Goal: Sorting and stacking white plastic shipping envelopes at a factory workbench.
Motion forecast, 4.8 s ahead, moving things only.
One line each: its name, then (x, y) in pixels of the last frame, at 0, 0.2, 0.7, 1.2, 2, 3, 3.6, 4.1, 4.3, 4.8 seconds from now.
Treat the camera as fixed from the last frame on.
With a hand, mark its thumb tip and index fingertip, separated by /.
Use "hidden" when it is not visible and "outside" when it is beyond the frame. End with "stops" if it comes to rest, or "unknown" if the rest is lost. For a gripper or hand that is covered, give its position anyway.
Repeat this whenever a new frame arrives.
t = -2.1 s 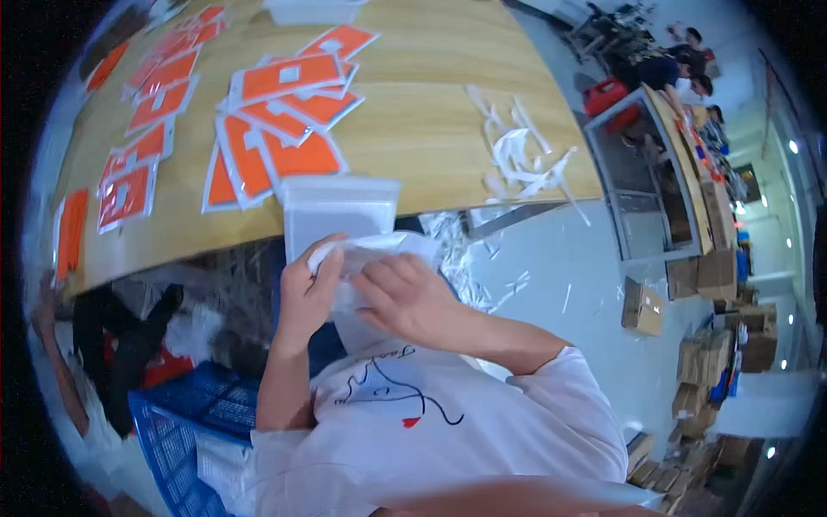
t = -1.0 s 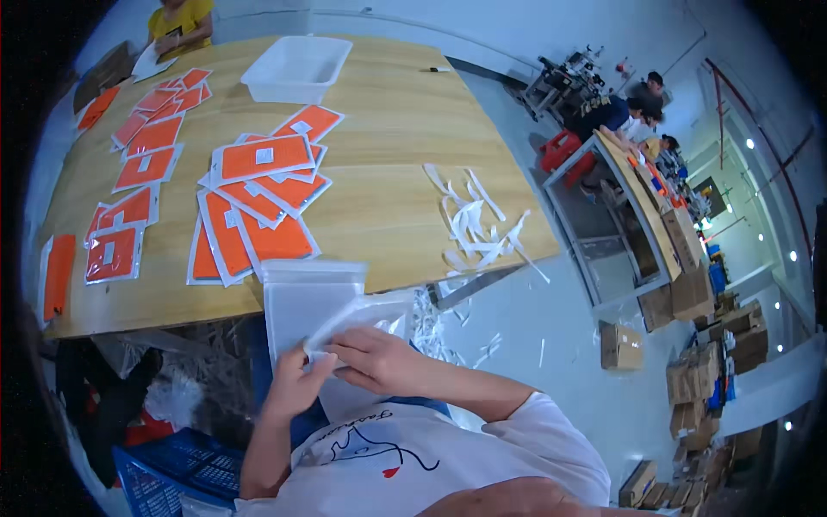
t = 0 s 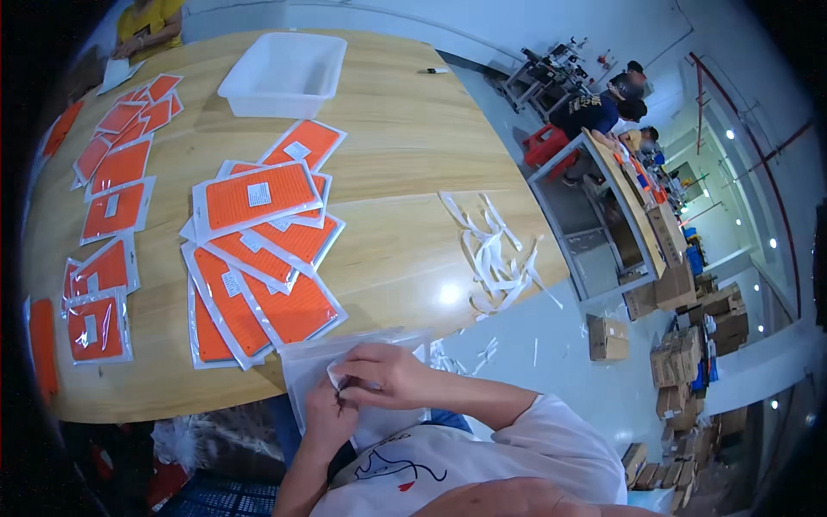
white bubble envelope: (385, 394) (390, 396) (404, 410) (404, 413) (413, 428) hidden hidden hidden hidden hidden
white bubble envelope: (310, 364) (310, 364) (310, 364) (310, 364) (310, 364) (310, 364) (339, 385) (333, 377) stops
orange mat in clear packet: (257, 196) (257, 196) (257, 196) (257, 196) (257, 196) (257, 196) (257, 196) (253, 195) (257, 195) (283, 194)
left hand: (356, 391)/(353, 383) (358, 392)/(355, 384) (371, 399)/(367, 390) (370, 406)/(359, 392) (360, 434)/(369, 422) unknown
right hand: (351, 386)/(339, 371) (357, 383)/(344, 371) (375, 392)/(366, 386) (495, 319)/(492, 303) (455, 373)/(448, 377) (277, 249)/(272, 227) (282, 201)/(300, 180) (299, 199)/(308, 200) (293, 195)/(305, 195) (321, 187)/(325, 182)

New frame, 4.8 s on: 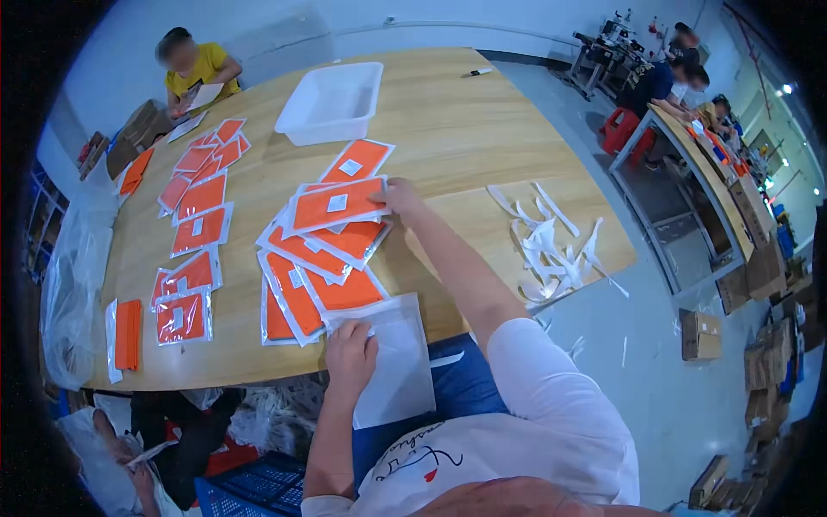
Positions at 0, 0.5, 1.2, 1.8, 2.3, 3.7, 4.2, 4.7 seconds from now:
white bubble envelope: (390, 362) (388, 366) (421, 414) (422, 408) (450, 398) (454, 397) (451, 387) (452, 385)
orange mat in clear packet: (336, 204) (432, 198) (397, 425) hidden hidden hidden hidden hidden
left hand: (372, 341)/(370, 329) (371, 334)/(370, 333) (394, 414)/(382, 402) (369, 381)/(390, 384) (410, 383)/(415, 395) (424, 392)/(421, 378) (406, 396)/(409, 378) (400, 403)/(404, 388)
right hand: (374, 195)/(380, 190) (498, 183)/(496, 176) (503, 296)/(485, 262) (446, 404)/(436, 384) (452, 405)/(442, 389) (438, 384)/(431, 377) (504, 354)/(500, 323) (497, 344)/(489, 338)

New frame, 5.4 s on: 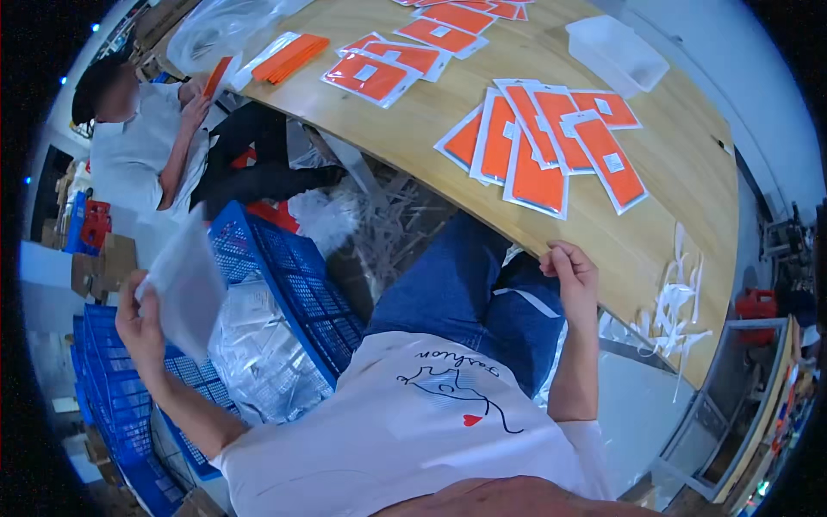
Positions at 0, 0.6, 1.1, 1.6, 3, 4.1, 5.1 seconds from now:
white bubble envelope: (185, 284) (246, 302) stops
left hand: (159, 292)/(155, 275) (405, 175)/(401, 158) (430, 152)/(427, 150) (429, 152)/(426, 149) (426, 151)/(423, 150) (430, 159)/(427, 154) (434, 159)/(432, 151)
right hand: (559, 252)/(549, 247) (575, 252)/(584, 242) (576, 251)/(581, 242) (576, 252)/(581, 241) (578, 251)/(582, 242) (578, 256)/(583, 245) (578, 262)/(585, 245)

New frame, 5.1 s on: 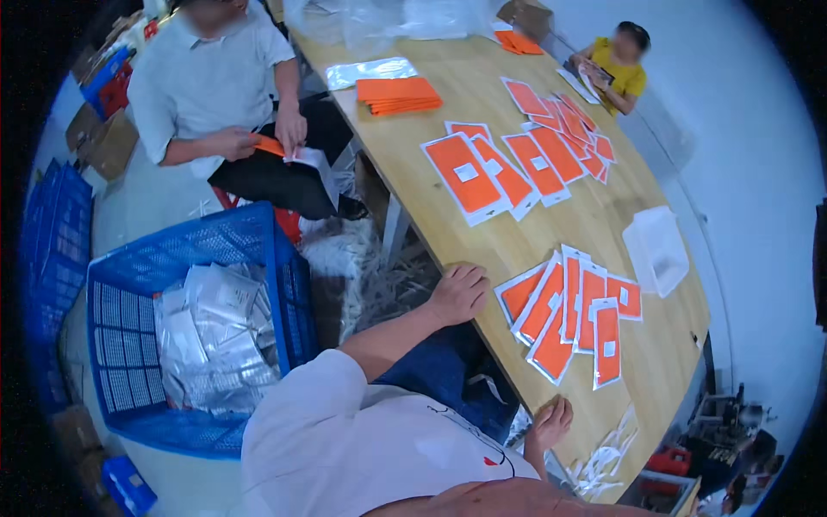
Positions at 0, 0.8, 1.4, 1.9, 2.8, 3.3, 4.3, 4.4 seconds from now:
left hand: (486, 293)/(487, 284) (445, 171)/(438, 157) (448, 212)/(443, 204) stops

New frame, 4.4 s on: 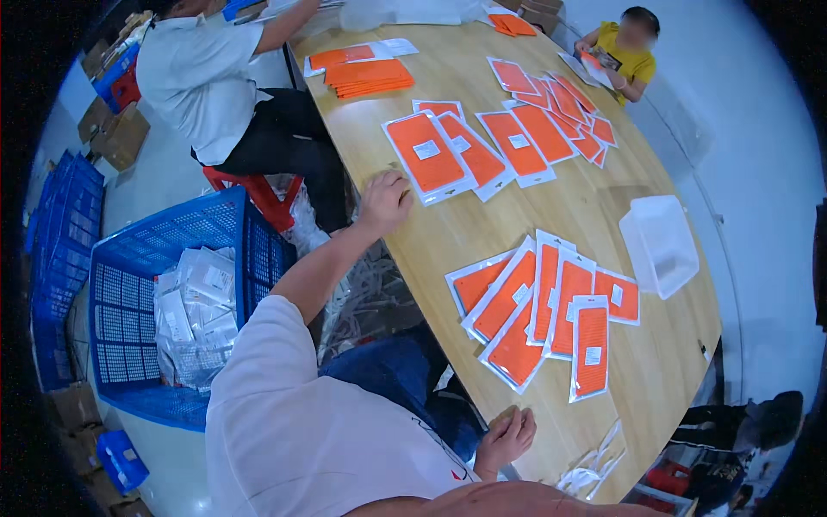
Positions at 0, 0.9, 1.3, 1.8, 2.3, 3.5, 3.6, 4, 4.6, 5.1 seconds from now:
stack of white bubble envelopes: hidden hidden (501, 234) (501, 234) (501, 234) (510, 246) (512, 250) (511, 250) (527, 259) (529, 264)
left hand: (407, 196)/(405, 188) (408, 196)/(406, 187) (403, 212)/(405, 206) (395, 300)/(404, 288) (463, 152)/(451, 136) (485, 200)/(485, 166) (480, 206)/(477, 174) (452, 181)/(435, 167) (469, 194)/(456, 202) (467, 209)/(475, 207)

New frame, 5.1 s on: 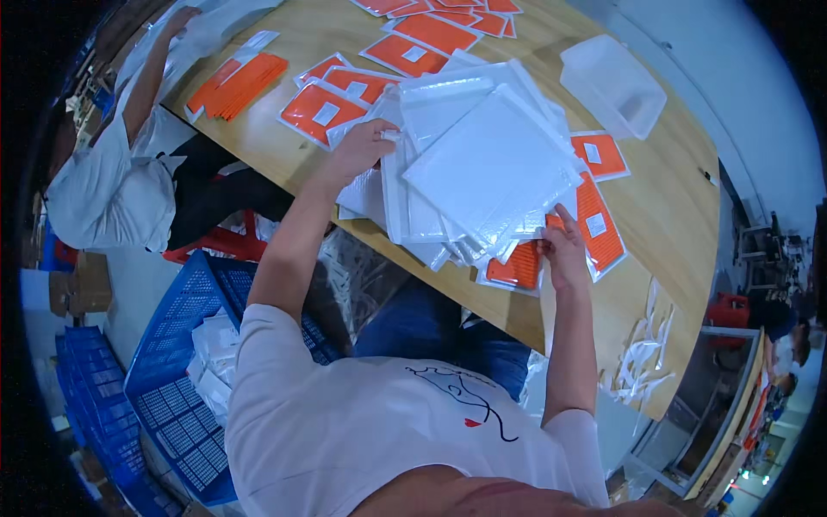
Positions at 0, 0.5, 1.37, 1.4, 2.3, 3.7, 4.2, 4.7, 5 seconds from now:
stack of white bubble envelopes: (478, 165) (475, 193) (498, 209) (497, 210) (507, 241) (598, 275) (585, 277) stops
left hand: (391, 145)/(399, 139) (397, 162)/(408, 159) (358, 153)/(345, 175) (365, 157)/(352, 175) (456, 199)/(451, 186) (552, 294)/(559, 221) (541, 274)/(546, 207) (521, 246)/(526, 203) (524, 237)/(540, 179)
right hand: (553, 228)/(557, 209) (542, 217)/(554, 200) (538, 234)/(557, 214) (536, 235)/(555, 214) (547, 252)/(541, 242) (618, 338)/(652, 308) (610, 335)/(642, 304) (600, 328)/(617, 302) (605, 323)/(619, 304)

